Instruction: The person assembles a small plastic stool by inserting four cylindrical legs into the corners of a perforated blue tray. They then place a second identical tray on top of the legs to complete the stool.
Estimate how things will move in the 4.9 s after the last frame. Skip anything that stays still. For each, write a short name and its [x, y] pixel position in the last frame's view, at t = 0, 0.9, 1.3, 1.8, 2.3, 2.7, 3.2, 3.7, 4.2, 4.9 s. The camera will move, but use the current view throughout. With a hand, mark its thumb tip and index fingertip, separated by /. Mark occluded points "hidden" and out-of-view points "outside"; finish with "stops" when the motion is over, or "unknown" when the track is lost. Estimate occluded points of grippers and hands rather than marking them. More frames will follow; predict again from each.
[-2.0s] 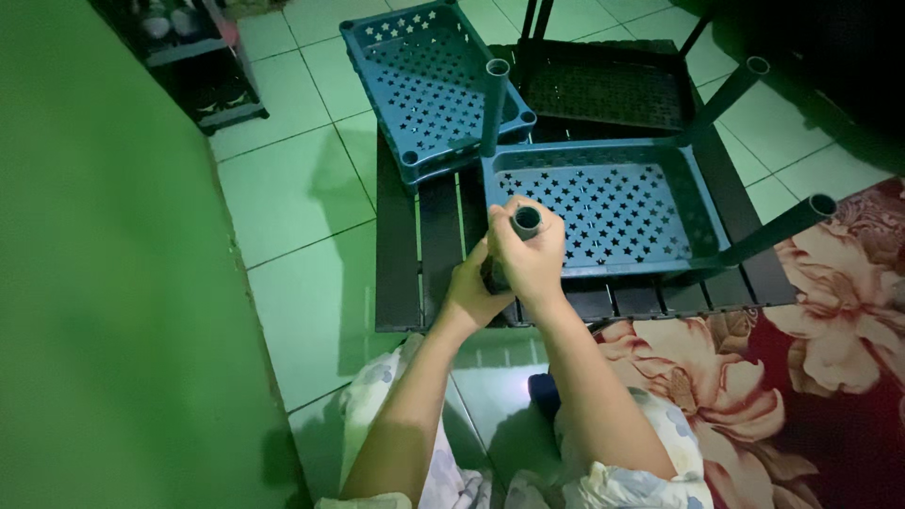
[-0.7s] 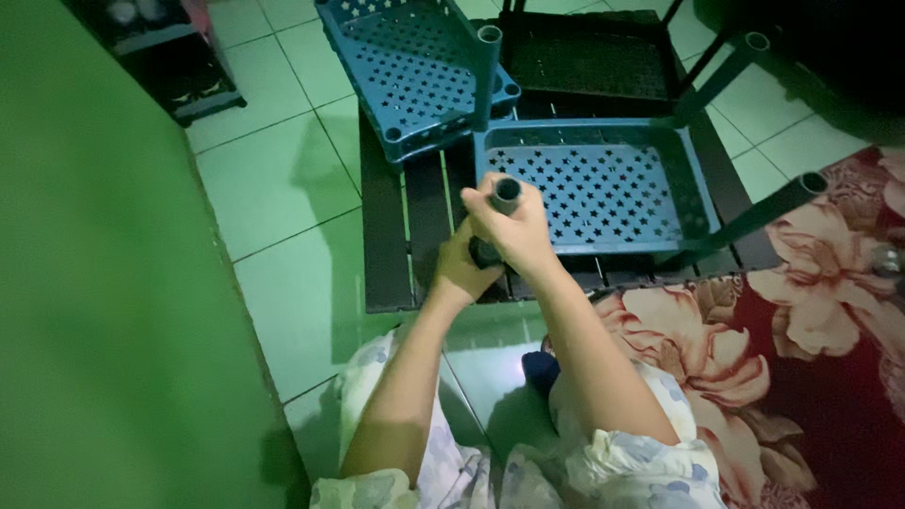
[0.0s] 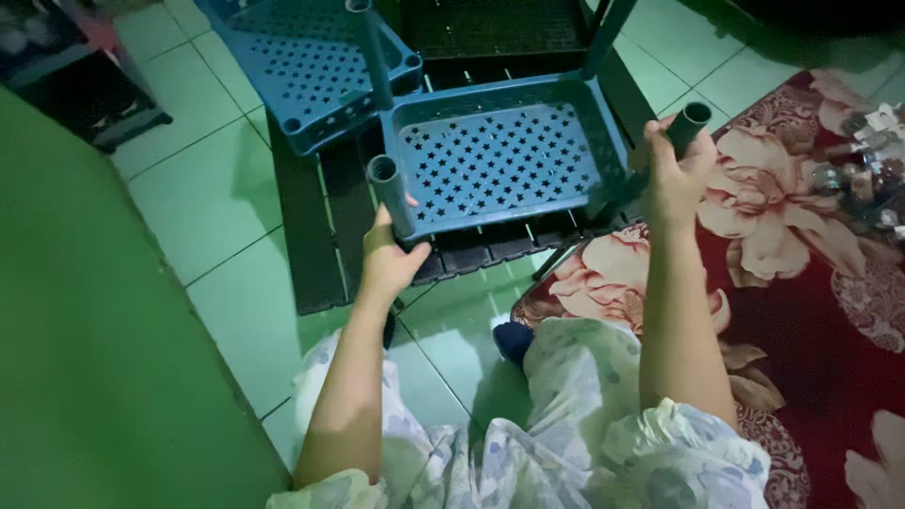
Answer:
blue cylindrical plastic leg: [658, 158] [668, 155] [667, 164] [669, 163] [669, 155] [676, 161] [667, 167] [669, 174] [680, 166] [675, 158]
right hand: [655, 125]/[659, 132] [648, 123]/[652, 149] [653, 140]/[666, 130] [651, 123]/[653, 147] [647, 128]/[652, 155] [649, 131]/[655, 159] [647, 124]/[654, 144] [635, 160]/[644, 153] [644, 132]/[646, 165] [636, 145]/[649, 174]

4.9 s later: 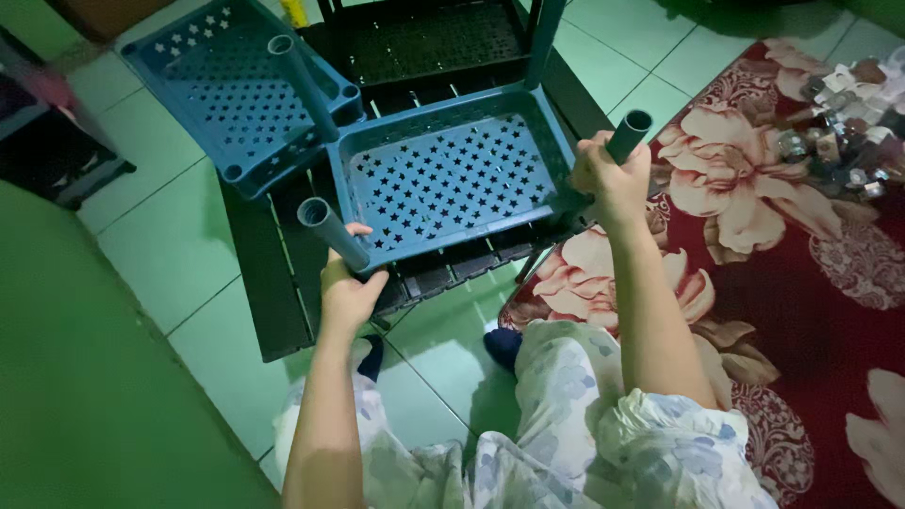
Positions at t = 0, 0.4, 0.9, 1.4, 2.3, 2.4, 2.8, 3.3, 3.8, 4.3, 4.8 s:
blue perforated plastic tray: [238, 93] [238, 93] [238, 93] [219, 95] [158, 12] [78, 6] [98, 7] [436, 10] [442, 48] stops
blue cylindrical plastic leg: [605, 161] [599, 167] [555, 171] stops
left hand: [381, 271]/[364, 232] [386, 268]/[365, 225] [315, 277]/[263, 233] [202, 305]/[175, 292] [205, 301]/[177, 292] [207, 296]/[179, 288] [233, 285]/[197, 276] [230, 202]/[202, 157] [311, 203]/[268, 162] [321, 206]/[279, 172] [328, 206]/[277, 169]
right hand: [583, 146]/[600, 173] [583, 137]/[593, 159] [619, 172]/[670, 152] [187, 209]/[177, 168] [136, 133]/[128, 117] [60, 138]/[42, 112] [313, 29]/[215, 1] [596, 68]/[582, 60] [583, 77]/[567, 68] [583, 74]/[565, 70] [578, 88]/[564, 77]

